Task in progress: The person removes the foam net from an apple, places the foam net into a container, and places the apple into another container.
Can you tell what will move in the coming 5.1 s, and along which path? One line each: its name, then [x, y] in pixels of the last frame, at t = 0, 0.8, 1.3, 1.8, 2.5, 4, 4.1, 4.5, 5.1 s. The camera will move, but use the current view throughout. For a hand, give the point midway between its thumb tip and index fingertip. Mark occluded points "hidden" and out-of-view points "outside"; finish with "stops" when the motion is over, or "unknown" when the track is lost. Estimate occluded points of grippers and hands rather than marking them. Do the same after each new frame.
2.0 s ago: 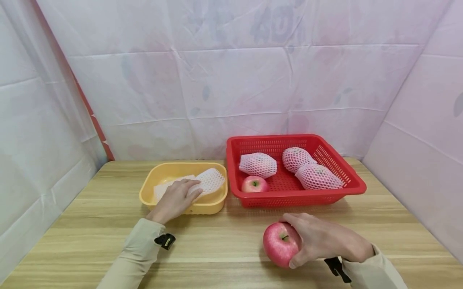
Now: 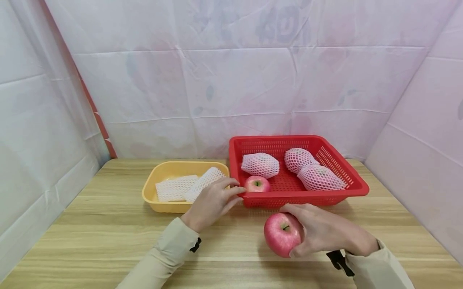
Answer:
red apple: [283, 234] [287, 224] [292, 210] [296, 197] [301, 185] [295, 171] [294, 171] [292, 172] [289, 175]
right hand: [291, 238] [293, 227] [299, 213] [304, 200] [311, 186] [305, 172] [304, 173] [301, 173] [298, 177]

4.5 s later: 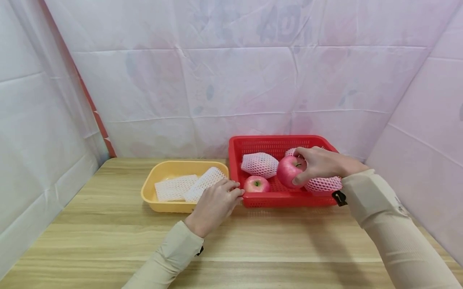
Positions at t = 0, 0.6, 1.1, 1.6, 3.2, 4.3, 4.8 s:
red apple: [292, 172] [289, 175] [287, 178] [286, 182] hidden [285, 186] [285, 186]
right hand: [301, 173] [298, 177] [295, 181] [298, 187] unknown

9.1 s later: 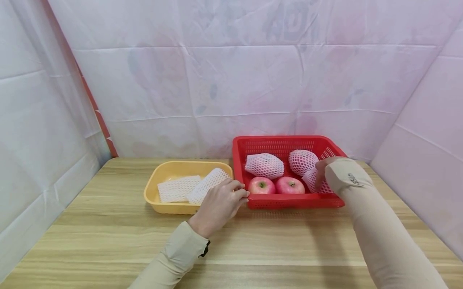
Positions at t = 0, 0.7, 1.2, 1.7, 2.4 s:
red apple in foam net: [319, 180] [322, 179] [321, 175] [320, 172] [320, 171]
right hand: [331, 182] [328, 181] [327, 178] [326, 174] [326, 170]

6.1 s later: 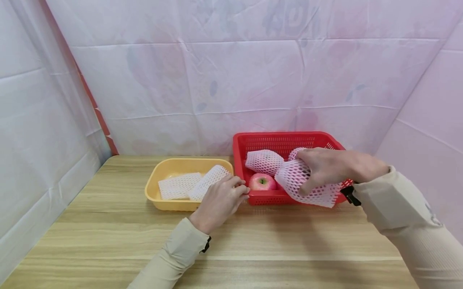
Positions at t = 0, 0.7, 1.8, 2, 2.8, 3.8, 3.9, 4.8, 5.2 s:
red apple in foam net: [304, 181] [299, 194] [288, 212] [287, 214] [283, 226] [280, 241] [280, 244] [277, 250] [277, 250]
white foam net: [306, 183] [300, 196] [289, 214] [287, 216] [284, 228] [281, 244] [281, 246] [277, 251] [278, 252]
right hand: [307, 184] [302, 195] [293, 213] [293, 216] [289, 231] [287, 247] [286, 249] [284, 258] [284, 259]

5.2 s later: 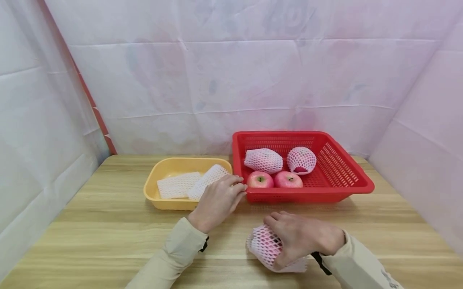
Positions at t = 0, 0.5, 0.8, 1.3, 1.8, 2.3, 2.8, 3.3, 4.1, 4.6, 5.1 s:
white foam net: [274, 249] [275, 249] [275, 248] [280, 248] [284, 251] [282, 251] [277, 250] [276, 250] stops
left hand: [254, 193] [254, 197] [263, 213] [282, 242] [298, 257] [288, 256] [282, 252] [271, 249] [267, 251] stops
right hand: [280, 255] [278, 252] [291, 242] [314, 247] [316, 245] [318, 245] [319, 246] [318, 247] [314, 247] [300, 251] [286, 253]

